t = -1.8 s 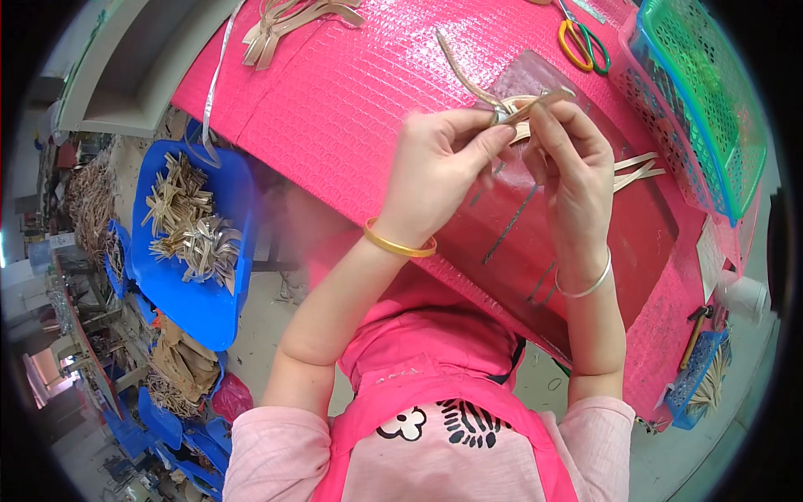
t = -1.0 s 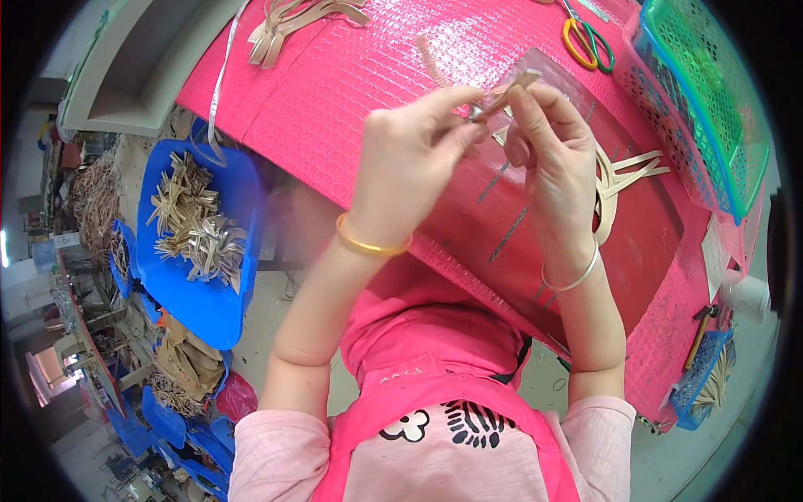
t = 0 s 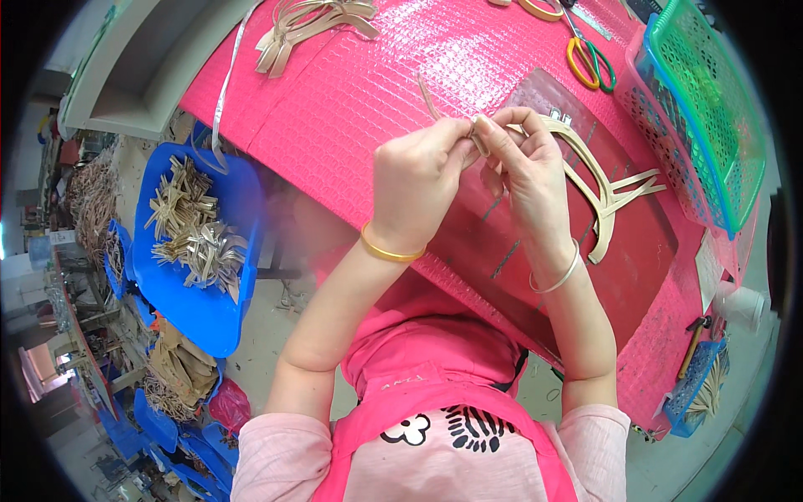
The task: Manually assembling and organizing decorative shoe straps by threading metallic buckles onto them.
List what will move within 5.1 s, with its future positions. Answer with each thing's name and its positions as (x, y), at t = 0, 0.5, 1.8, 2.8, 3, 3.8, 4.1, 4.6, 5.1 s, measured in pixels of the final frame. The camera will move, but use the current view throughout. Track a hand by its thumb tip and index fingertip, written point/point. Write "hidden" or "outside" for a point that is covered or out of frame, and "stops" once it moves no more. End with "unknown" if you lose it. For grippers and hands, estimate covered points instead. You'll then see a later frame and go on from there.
beige shoe strap with buckle: (474, 136) (433, 120) hidden hidden hidden hidden hidden hidden hidden
beige shoe strap with buckle: (595, 169) (595, 169) (583, 210) (461, 226) (469, 235) (460, 232) (467, 188) (509, 195) (524, 183)
left hand: (470, 141)/(468, 137) (423, 125)/(426, 116) (533, 166)/(537, 149) (423, 145)/(428, 141) (464, 146)/(464, 153) (463, 184)/(474, 167) (469, 178)/(479, 156) (499, 182)/(503, 196) (527, 190)/(541, 194)
right hand: (484, 123)/(486, 122) (413, 71)/(415, 82) (617, 245)/(620, 228) (572, 363)/(559, 346) (553, 256)/(534, 257) (467, 182)/(453, 192) (478, 196)/(460, 202) (517, 208)/(509, 191) (539, 217)/(535, 190)

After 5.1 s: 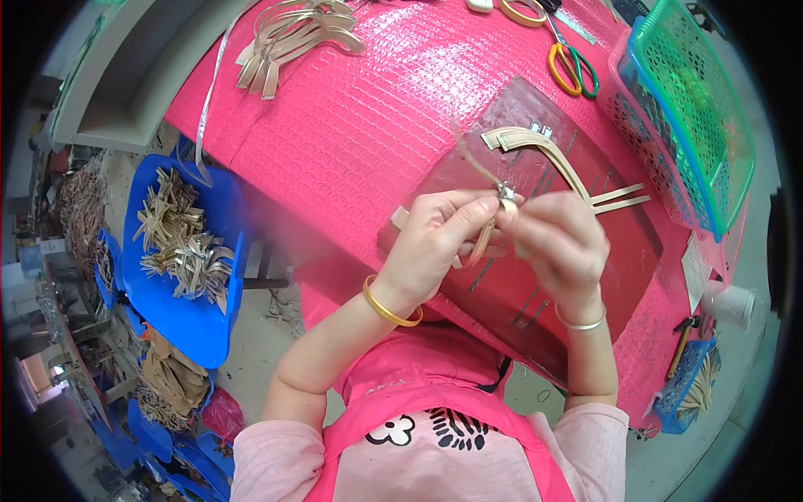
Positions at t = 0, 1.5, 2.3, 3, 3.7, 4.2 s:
beige shoe strap with buckle: (499, 201) (488, 213) (421, 210) (414, 197) (396, 170) (320, 24)
left hand: (502, 207)/(518, 209) (481, 230)/(494, 239) (413, 218)/(414, 192) (420, 211)/(417, 205) (372, 191)/(384, 160) (333, 40)/(325, 19)
right hand: (516, 233)/(511, 207) (516, 188)/(503, 192) (466, 199)/(451, 191) (428, 184)/(430, 181) (366, 125)/(369, 134) (563, 137)/(558, 124)

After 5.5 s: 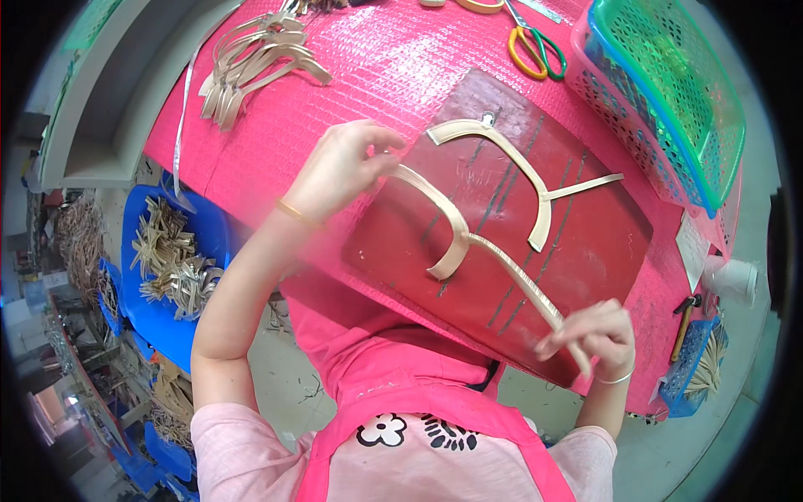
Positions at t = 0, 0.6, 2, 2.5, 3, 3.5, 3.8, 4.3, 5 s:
beige shoe strap with buckle: (462, 233) (420, 209) (387, 178) (429, 203) (418, 204) (399, 199) (388, 209) (389, 204) (341, 165)
left hand: (397, 158)/(401, 146) (405, 168)/(416, 187) (392, 197)/(399, 191) (425, 196)/(448, 200) (415, 197)/(443, 201) (390, 215)/(392, 200) (389, 219)/(386, 175) (386, 207)/(383, 182) (333, 192)/(340, 166)
right hand: (579, 341)/(559, 330) (426, 207)/(418, 211) (425, 211)/(410, 185) (451, 241)/(444, 228) (455, 254)/(447, 236) (426, 204)/(420, 192) (416, 189)/(407, 185) (405, 196)/(426, 218) (320, 122)/(328, 136)

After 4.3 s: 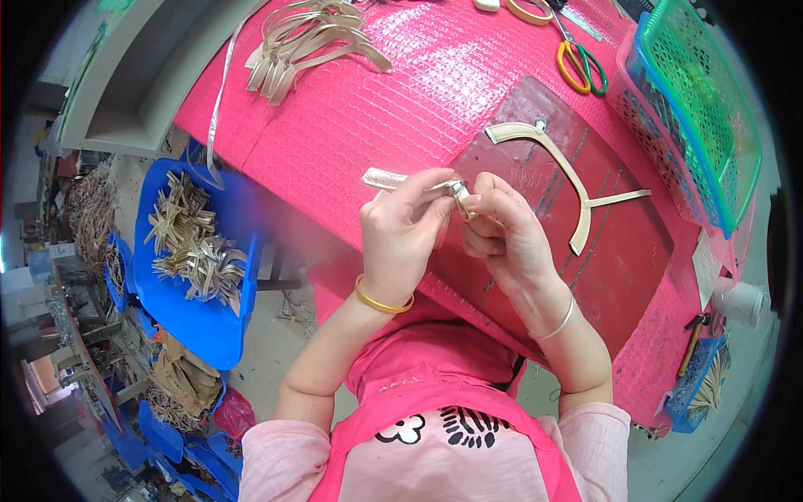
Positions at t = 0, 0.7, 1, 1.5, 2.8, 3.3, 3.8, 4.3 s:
beige shoe strap with buckle: (458, 193) (408, 150) (324, 49) (334, 68) stops
beige shoe strap with buckle: (572, 176) (572, 176) (572, 176) (585, 222) (508, 223) (489, 203) (542, 189) (563, 181)
left hand: (447, 198)/(448, 173) (393, 177)/(407, 151) (312, 54)/(310, 44) (537, 153)/(536, 142) (492, 182)/(497, 188) (482, 188)/(490, 177) (494, 198)/(491, 171) (551, 192)/(568, 192)
right hand: (474, 187)/(490, 211) (384, 106)/(390, 122) (496, 98)/(487, 98) (628, 249)/(633, 237) (514, 218)/(505, 232) (501, 195)/(488, 205) (541, 204)/(519, 189) (573, 209)/(570, 185)

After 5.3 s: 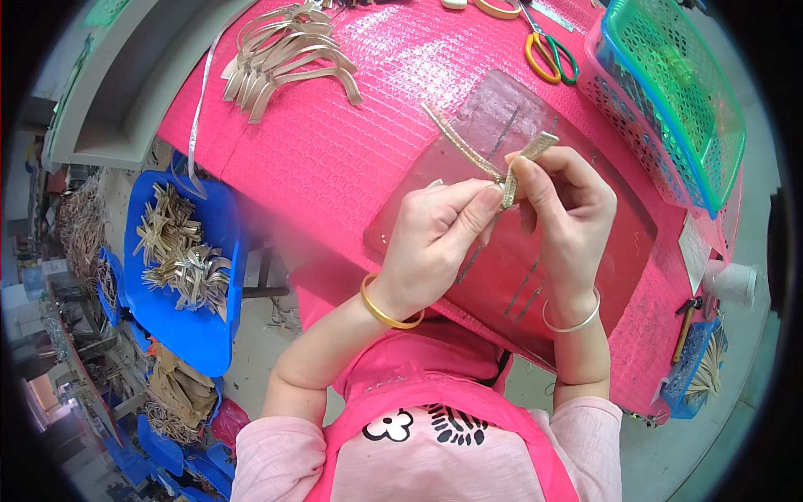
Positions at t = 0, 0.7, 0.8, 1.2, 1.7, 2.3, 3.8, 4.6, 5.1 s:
beige shoe strap with buckle: (506, 186) (492, 182) (490, 182) (480, 179) (456, 203) (458, 198) hidden hidden hidden
bundle of beige shoe straps: (281, 56) (281, 56) (281, 56) (281, 56) (281, 56) (281, 56) (271, 62) (262, 62) (253, 62)
white ribbon strip: (197, 115) (197, 115) (197, 115) (197, 115) (197, 115) (197, 115) (197, 115) (203, 42) (154, 115)
left hand: (497, 191)/(505, 213) (484, 198)/(509, 180) (481, 197)/(508, 179) (474, 204)/(484, 190) (449, 196)/(452, 177) (446, 198)/(444, 186) (251, 30)/(237, 21) (214, 55)/(210, 60) (251, 47)/(255, 48)
right hand: (520, 168)/(522, 164) (528, 193)/(527, 175) (520, 201)/(522, 183) (503, 190)/(497, 174) (480, 187)/(474, 177) (473, 182)/(481, 209) (305, 47)/(272, 25) (290, 49)/(273, 44) (289, 55)/(277, 48)

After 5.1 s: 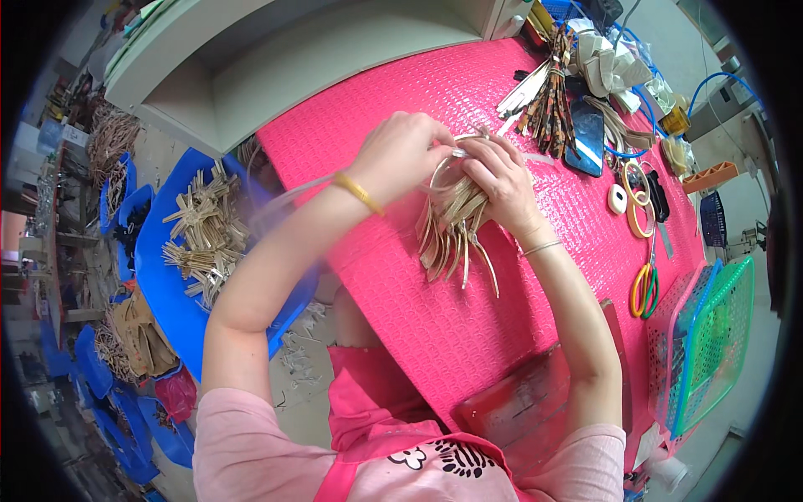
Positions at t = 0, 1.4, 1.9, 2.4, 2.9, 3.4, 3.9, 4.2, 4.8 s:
bundle of beige shoe straps: (459, 201) (488, 216) (463, 236) (459, 270) (459, 270) (459, 270) (459, 270) (459, 270) (466, 237)
white ribbon strip: (307, 188) (465, 242) (390, 271) (427, 242) (427, 247) (436, 239) (338, 278) (264, 241) (337, 262)
left hand: (443, 144)/(441, 140) (466, 207)/(463, 203) (428, 193)/(433, 172) (441, 148)/(446, 162) (427, 159)/(450, 176) (417, 187)/(419, 190) (359, 171)/(358, 155) (417, 166)/(410, 152) (446, 166)/(437, 177)
right hand: (472, 181)/(466, 164) (481, 225)/(486, 218) (507, 230)/(505, 220) (443, 183)/(439, 189) (475, 178)/(448, 174) (463, 162)/(468, 155) (428, 144)/(422, 123) (412, 145)/(416, 144) (411, 135)/(402, 107)

